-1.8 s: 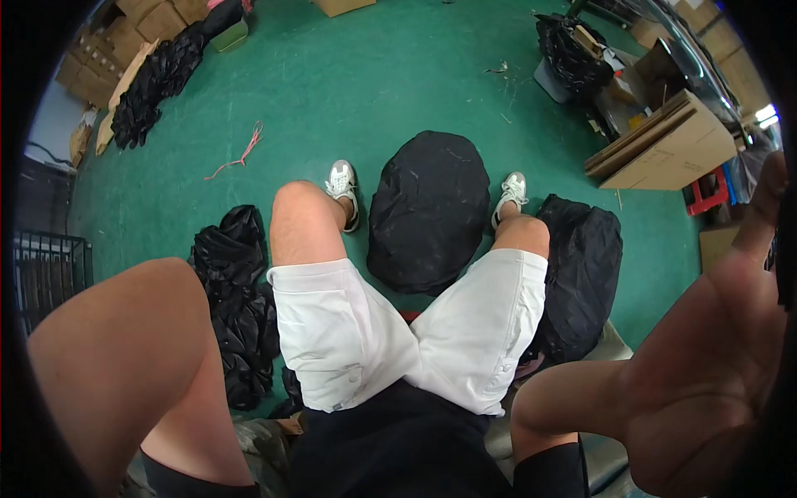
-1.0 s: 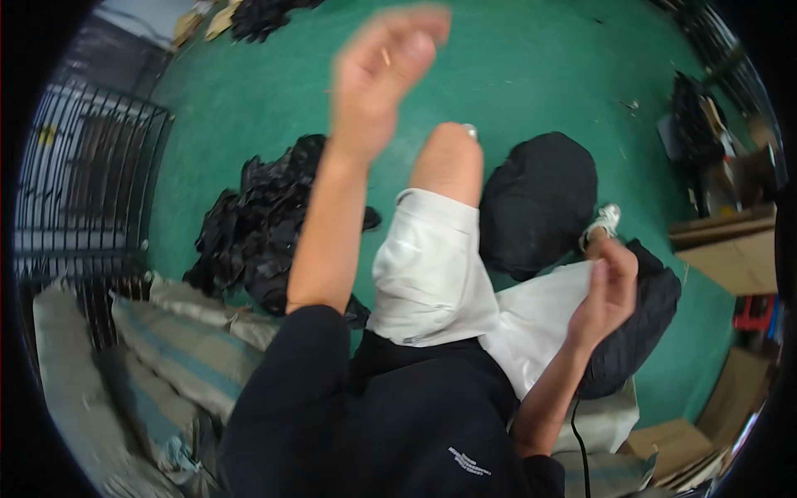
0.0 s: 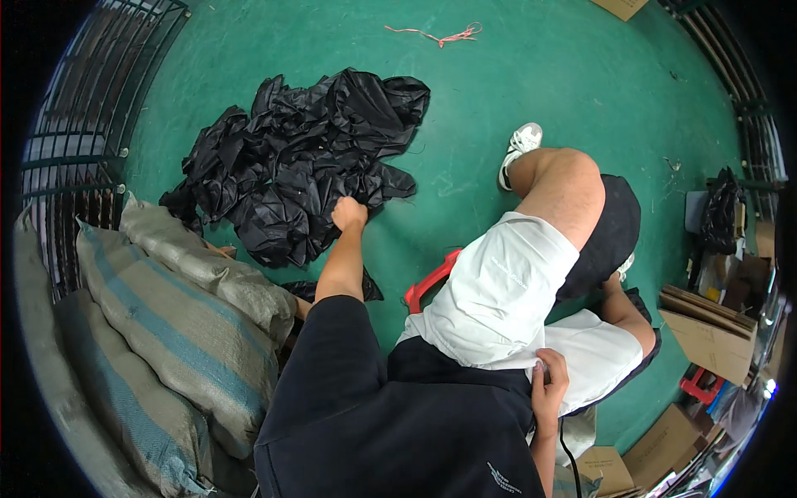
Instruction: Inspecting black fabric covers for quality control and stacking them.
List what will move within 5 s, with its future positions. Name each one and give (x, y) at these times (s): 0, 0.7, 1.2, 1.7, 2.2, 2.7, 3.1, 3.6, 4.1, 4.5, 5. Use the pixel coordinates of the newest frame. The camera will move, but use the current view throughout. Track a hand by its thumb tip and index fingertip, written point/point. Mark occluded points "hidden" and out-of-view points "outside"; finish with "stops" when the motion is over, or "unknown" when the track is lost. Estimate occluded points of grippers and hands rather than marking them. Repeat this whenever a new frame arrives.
black fabric cover: (355, 189) (444, 118) (671, 206) (624, 223) (619, 236) (618, 243) (651, 231) (668, 216) (668, 219) (667, 233) (661, 202)
left hand: (356, 206)/(350, 205) (454, 88)/(430, 92) (679, 211)/(673, 195) (634, 217)/(633, 211) (628, 231)/(628, 226) (628, 234)/(628, 227) (657, 213)/(655, 204) (676, 194)/(680, 186) (666, 197)/(666, 181) (666, 214)/(656, 211) (664, 233)/(671, 228)
right hand: (539, 366)/(540, 355) (576, 455)/(563, 444) (665, 227)/(688, 217) (611, 263)/(631, 235) (609, 263)/(624, 240) (615, 251)/(628, 234) (663, 246)/(675, 231) (670, 237)/(675, 225) (683, 242)/(692, 238) (684, 249)/(695, 247) (673, 225)/(670, 214)

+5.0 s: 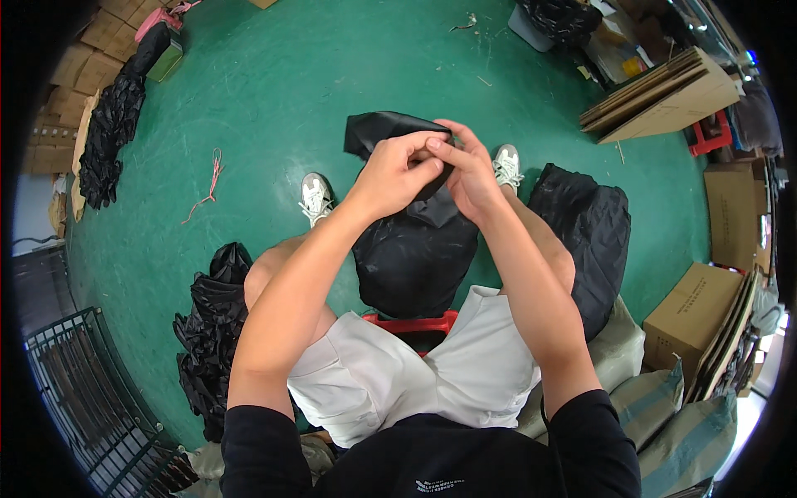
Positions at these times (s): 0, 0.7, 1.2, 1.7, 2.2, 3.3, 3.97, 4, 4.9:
black fabric cover: (396, 139) (444, 141) (430, 145) (419, 145) (419, 172) (429, 170) (427, 163) (429, 160) (434, 148)
left hand: (437, 161)/(445, 139) (417, 141)/(411, 120) (377, 118)/(381, 121) (377, 113)/(384, 112) (362, 155)/(382, 155) (344, 109)/(388, 111) (322, 93)/(371, 105) (318, 92)/(369, 102) (312, 103)/(345, 91)
right hand: (434, 140)/(432, 122) (484, 129)/(455, 120) (481, 133)/(509, 120) (485, 138)/(486, 123) (499, 156)/(488, 138) (499, 173)/(469, 134) (507, 136)/(488, 134) (511, 140)/(492, 132) (542, 135)/(523, 120)

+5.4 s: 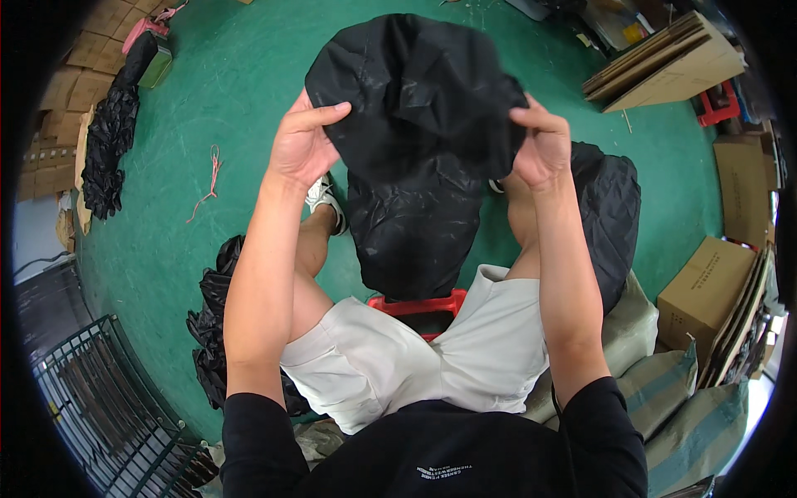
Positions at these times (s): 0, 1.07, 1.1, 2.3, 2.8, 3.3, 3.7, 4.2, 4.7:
black fabric cover: (416, 97) (405, 134) (404, 135) (412, 182) (419, 189) (417, 195) (419, 190) (418, 198) (408, 226)
left hand: (332, 97)/(347, 67) (344, 98)/(354, 97) (348, 101)/(355, 100) (365, 198)/(344, 196) (381, 221)/(355, 217) (376, 240)/(354, 235) (381, 240)/(366, 241) (385, 246)/(356, 239) (259, 307)/(249, 305)
right hand: (526, 99)/(496, 77) (462, 117)/(456, 98) (463, 117)/(456, 100) (475, 176)/(487, 174) (467, 204)/(480, 204) (465, 222)/(473, 224) (460, 219)/(464, 218) (473, 216)/(493, 205) (562, 211)/(564, 203)

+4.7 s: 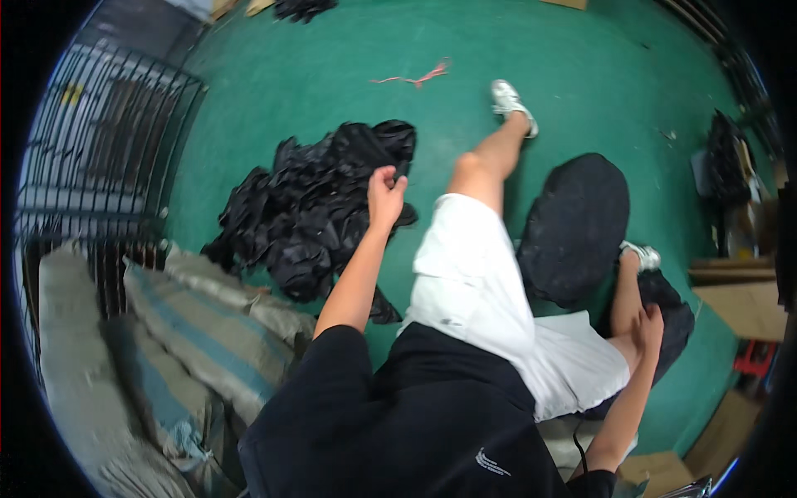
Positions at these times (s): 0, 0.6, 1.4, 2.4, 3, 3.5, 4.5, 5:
black fabric cover: (382, 308) (374, 304) (374, 293) (662, 192) (673, 163) (650, 158) (654, 160) (649, 173)
left hand: (408, 181)/(397, 173) (379, 296)/(364, 295) (363, 289)/(364, 291) (629, 195)/(635, 188) (620, 134)/(624, 112) (612, 129)/(602, 117) (624, 126)/(636, 147) (631, 142)/(637, 147)
right hand: (643, 312)/(646, 309) (658, 345)/(657, 347) (666, 341)/(667, 342) (617, 202)/(635, 172) (657, 161)/(647, 153) (656, 166)/(652, 164) (655, 187)/(660, 169) (641, 181)/(649, 169)

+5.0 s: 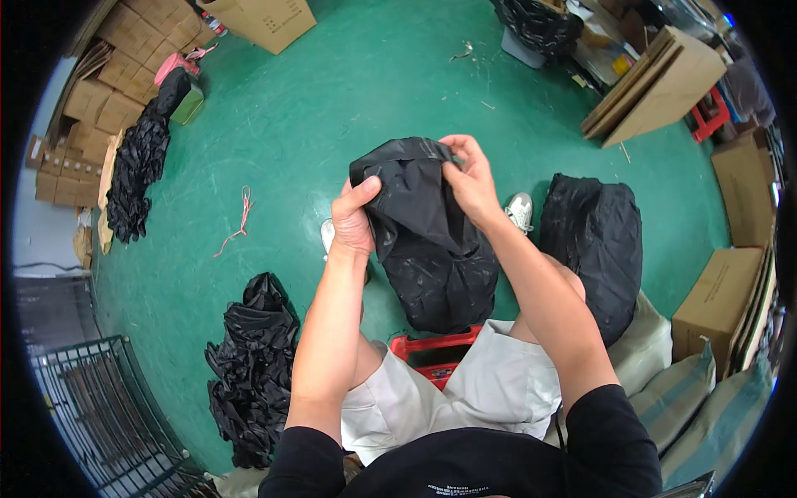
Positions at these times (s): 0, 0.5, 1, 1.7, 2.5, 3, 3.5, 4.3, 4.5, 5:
black fabric cover: (411, 193) (425, 211) (450, 205) (437, 214) (415, 246) (423, 240) (440, 201) (454, 196) (433, 179) (428, 167)
left hand: (372, 174)/(392, 160) (406, 162)/(406, 186) (423, 164)/(407, 191) (404, 184)/(416, 188) (322, 182)/(355, 190) (318, 193)/(347, 174) (340, 189)/(364, 173) (358, 178)/(365, 171) (327, 166)/(331, 141) (307, 167)/(323, 140)
right hand: (442, 165)/(440, 144) (445, 206)/(454, 155) (487, 171)/(482, 161) (483, 180)/(480, 165) (475, 201)/(460, 206) (543, 208)/(477, 161) (540, 173)/(502, 137) (542, 169)/(518, 122) (545, 166)/(524, 123) (552, 160)/(531, 121)

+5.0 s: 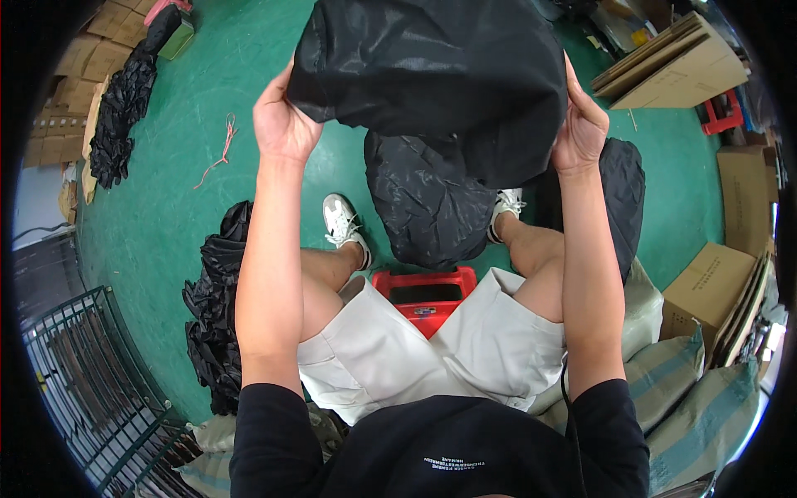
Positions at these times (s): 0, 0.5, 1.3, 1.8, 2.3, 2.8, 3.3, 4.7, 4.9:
black fabric cover: (433, 72) (427, 93) (432, 102) (448, 56) (433, 137) (429, 146) (425, 151) (428, 165) (428, 164)
left hand: (295, 69)/(317, 42) (326, 75)/(351, 66) (366, 76)/(366, 65) (352, 49)/(331, 17) (387, 151)/(371, 132) (391, 164)/(375, 145) (373, 166)/(366, 145) (377, 211)/(363, 192) (377, 215)/(364, 196)
right hand: (571, 85)/(550, 45) (548, 82)/(524, 53) (507, 74)/(503, 68) (546, 50)/(536, 43) (483, 144)/(488, 145) (468, 169)/(480, 159) (482, 171)/(480, 169) (480, 211)/(479, 221) (483, 216)/(482, 224)

